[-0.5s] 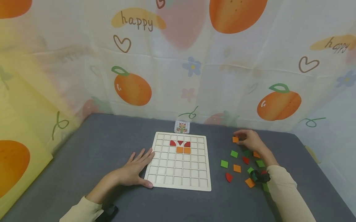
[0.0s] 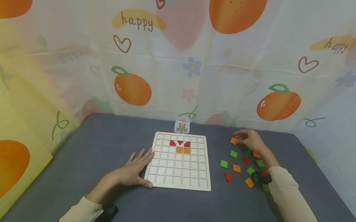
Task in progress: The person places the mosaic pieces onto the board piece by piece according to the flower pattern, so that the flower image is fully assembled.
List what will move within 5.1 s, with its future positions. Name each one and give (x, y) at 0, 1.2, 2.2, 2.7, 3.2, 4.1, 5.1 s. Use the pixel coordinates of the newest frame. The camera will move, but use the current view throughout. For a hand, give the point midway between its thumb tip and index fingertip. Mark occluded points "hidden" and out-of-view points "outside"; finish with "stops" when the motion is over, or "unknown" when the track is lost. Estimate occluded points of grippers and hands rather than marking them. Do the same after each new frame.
orange square tile: (234, 141) (221, 143) (204, 145) (194, 146) (183, 147) (172, 149) (172, 149)
right hand: (230, 138) (218, 139) (201, 141) (191, 142) (180, 143) (169, 144) (169, 146)

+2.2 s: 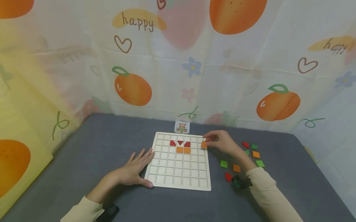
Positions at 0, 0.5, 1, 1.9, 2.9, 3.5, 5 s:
orange square tile: (204, 145) (194, 146) (183, 147) (172, 149) stops
right hand: (201, 141) (191, 142) (180, 143) (169, 144) (169, 146) (177, 142) (246, 148)

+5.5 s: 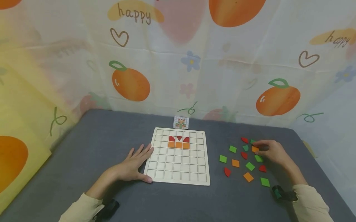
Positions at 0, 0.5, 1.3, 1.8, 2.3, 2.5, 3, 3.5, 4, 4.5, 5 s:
orange square tile: (255, 149) (255, 147) (236, 145) (223, 145) (211, 146) (206, 146) (194, 149) (182, 151) (178, 152) stops
right hand: (249, 149) (250, 144) (231, 142) (218, 141) (207, 142) (202, 142) (189, 145) (178, 148) (174, 148) stops

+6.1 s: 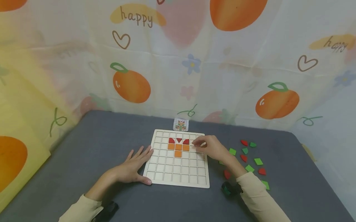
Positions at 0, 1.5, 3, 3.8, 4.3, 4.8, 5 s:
dark green quarter-circle tile: (245, 150) (245, 150) (225, 147) (206, 147) (196, 150) (189, 153) (186, 154)
right hand: (190, 147) (241, 149) (221, 143) (203, 144) (193, 145) (185, 149) (182, 150)

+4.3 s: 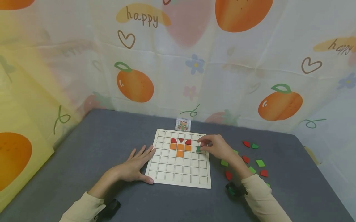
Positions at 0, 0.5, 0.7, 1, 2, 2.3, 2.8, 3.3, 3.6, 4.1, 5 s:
dark green quarter-circle tile: (199, 150) (191, 153) (188, 154) stops
right hand: (195, 145) (187, 149) (184, 150) (183, 150) (183, 151) (183, 151) (193, 146) (222, 143) (240, 143) (248, 145) (243, 143)

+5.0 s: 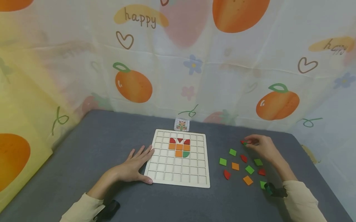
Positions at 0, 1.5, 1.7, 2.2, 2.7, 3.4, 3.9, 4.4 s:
dark green quarter-circle tile: (246, 145) (209, 146) (204, 148) (193, 148) (184, 150) (171, 153) stops
right hand: (241, 142) (205, 145) (201, 145) (189, 145) (180, 148) (168, 150) stops

